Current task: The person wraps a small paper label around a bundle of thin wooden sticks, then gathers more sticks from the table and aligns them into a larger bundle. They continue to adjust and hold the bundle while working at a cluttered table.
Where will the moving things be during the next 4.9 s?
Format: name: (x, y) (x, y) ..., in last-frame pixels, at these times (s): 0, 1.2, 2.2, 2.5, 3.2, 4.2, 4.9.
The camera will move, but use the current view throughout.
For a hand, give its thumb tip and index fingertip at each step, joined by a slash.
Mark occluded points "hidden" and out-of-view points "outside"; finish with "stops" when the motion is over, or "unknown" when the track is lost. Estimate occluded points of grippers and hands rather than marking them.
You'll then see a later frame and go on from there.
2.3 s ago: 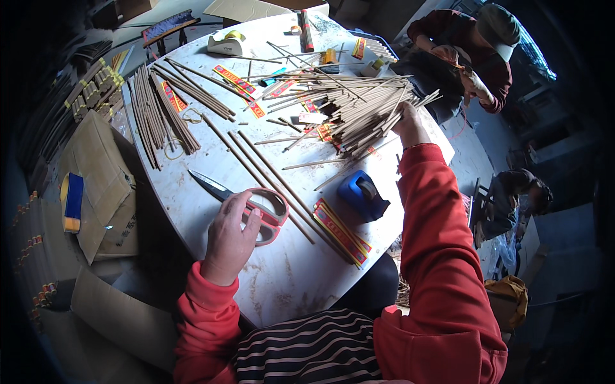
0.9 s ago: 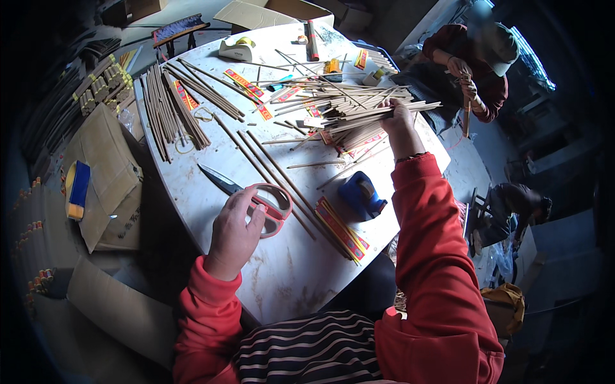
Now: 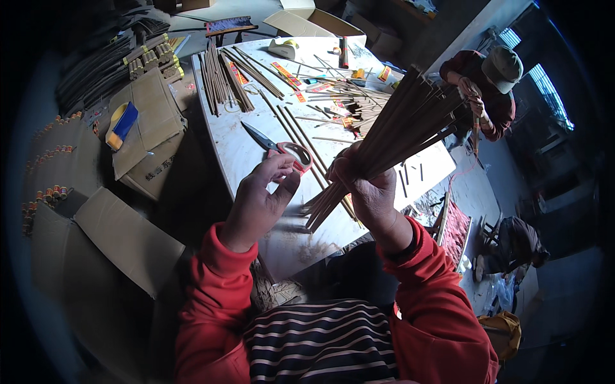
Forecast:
bundle of thin wooden sticks: (380, 149) (264, 221) (284, 220) (279, 218) (279, 217) (297, 226) (290, 223)
left hand: (296, 183)/(293, 160) (251, 193)/(265, 200) (269, 187)/(274, 178) (258, 184)/(267, 172) (271, 191)/(281, 181) (282, 194)/(289, 191) (282, 194)/(288, 188)
right hand: (339, 164)/(343, 157) (284, 250)/(290, 253) (296, 219)/(300, 215) (296, 226)/(299, 218) (295, 219)/(299, 212) (360, 229)/(361, 230) (301, 222)/(305, 221)

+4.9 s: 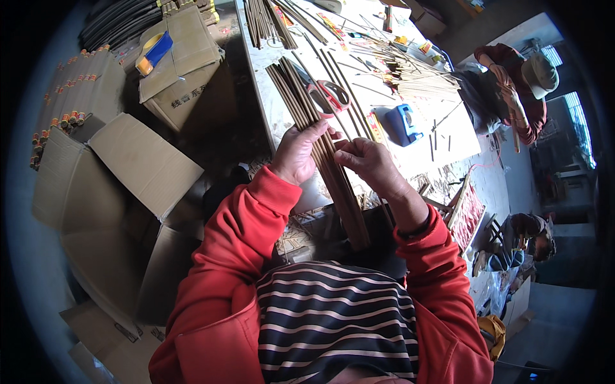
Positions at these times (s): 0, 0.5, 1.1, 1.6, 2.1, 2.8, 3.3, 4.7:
bundle of thin wooden sticks: (325, 154) (324, 154) (327, 152) (327, 151) (326, 153) (326, 153) (329, 150) (332, 143)
right hand: (336, 153)/(338, 156) (346, 146)/(345, 148) (336, 152)/(335, 152) (350, 140)/(352, 150) (350, 136)/(350, 148) (342, 142)/(345, 153) (339, 145)/(341, 151) (334, 144)/(331, 146)

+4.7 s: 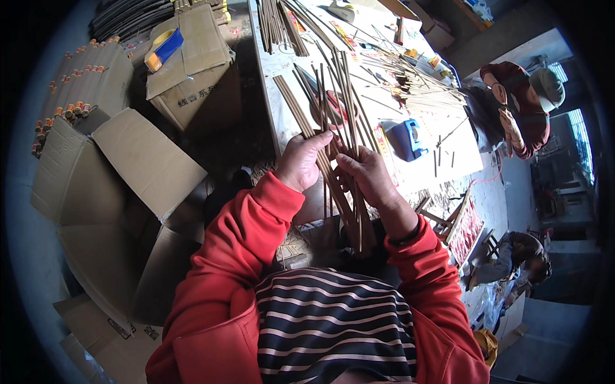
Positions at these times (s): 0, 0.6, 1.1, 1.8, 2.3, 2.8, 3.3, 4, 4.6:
left hand: (329, 133)/(336, 128) (325, 131)/(332, 127) (323, 123)/(337, 118) (326, 131)/(337, 130) (316, 124)/(334, 126) stops
right hand: (340, 157)/(337, 158) (339, 158)/(337, 159) (331, 160)/(332, 163) (341, 151)/(338, 151) (346, 152)/(347, 155) (340, 159)/(336, 156) (334, 163)/(329, 158) stops

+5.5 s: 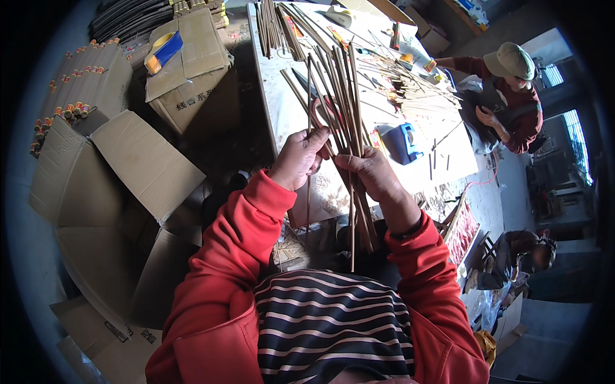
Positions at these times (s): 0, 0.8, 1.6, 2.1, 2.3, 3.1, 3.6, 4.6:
bundle of thin wooden sticks: (350, 154) (352, 154) (357, 155) (358, 155) (358, 155) (359, 156) (360, 153) (372, 163)
left hand: (328, 132)/(330, 142) (322, 125)/(322, 132) (338, 142)/(338, 151) (340, 143)/(340, 153) (341, 144)/(344, 154) (345, 149)/(345, 158) (345, 150)/(344, 164) (296, 105)/(299, 113)
right hand: (339, 159)/(336, 159) (339, 160)/(338, 162) (344, 161)/(344, 160) (344, 162)/(343, 161) (344, 167)/(343, 162) (346, 168)/(344, 165) (348, 167)/(346, 164) (366, 193)/(363, 184)

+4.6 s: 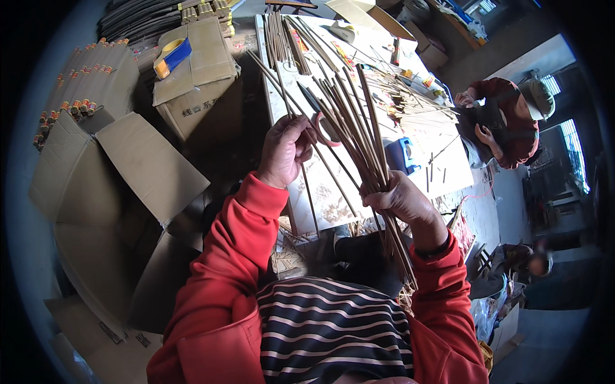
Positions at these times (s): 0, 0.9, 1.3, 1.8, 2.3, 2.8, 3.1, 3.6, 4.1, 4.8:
bundle of thin wooden sticks: (373, 175) (371, 180) (362, 163) (301, 149) (342, 123) (330, 119) (310, 121) (296, 142) stops
left hand: (304, 117)/(306, 126) (262, 105)/(275, 108) (277, 114)/(283, 116) (306, 122)/(306, 117) (383, 123)/(378, 97) (375, 131)/(370, 127) (315, 93)/(312, 111) (298, 116)/(294, 126) (304, 125)/(300, 131) (301, 126)/(297, 132)
right hand: (367, 203)/(365, 195) (365, 211)/(362, 202) (351, 177)/(346, 175) (299, 157)/(301, 148) (320, 165)/(333, 132) (313, 166)/(316, 153) (334, 195)/(338, 183) (419, 133)/(418, 117) (416, 126)/(414, 118) (416, 130)/(413, 120)

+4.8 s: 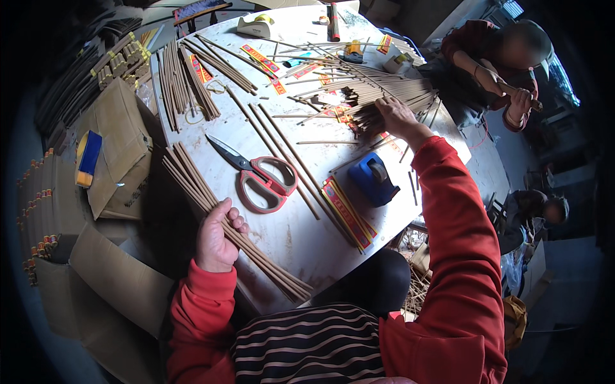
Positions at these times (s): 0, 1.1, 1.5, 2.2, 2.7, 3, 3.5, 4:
bundle of thin wooden sticks: (229, 227) (231, 224) (237, 235) (205, 236) (185, 257) (205, 255) (214, 273) (229, 277)
bundle of thin wooden sticks: (392, 110) (396, 86) (450, 75) (467, 143) (411, 249) (415, 265) (425, 262) (364, 240)
left hand: (227, 199)/(225, 208) (229, 197)/(229, 204) (233, 204)/(232, 214) (204, 213)/(211, 222) (208, 255)/(200, 242) (235, 259)/(219, 239) (247, 276)/(232, 256) (263, 276)/(255, 278)
right hand: (385, 117)/(377, 105) (405, 83)/(408, 72) (450, 54)/(449, 55) (551, 104)/(537, 87) (444, 218)/(448, 198) (427, 245)/(431, 232) (409, 245)/(408, 236) (328, 249)/(330, 245)

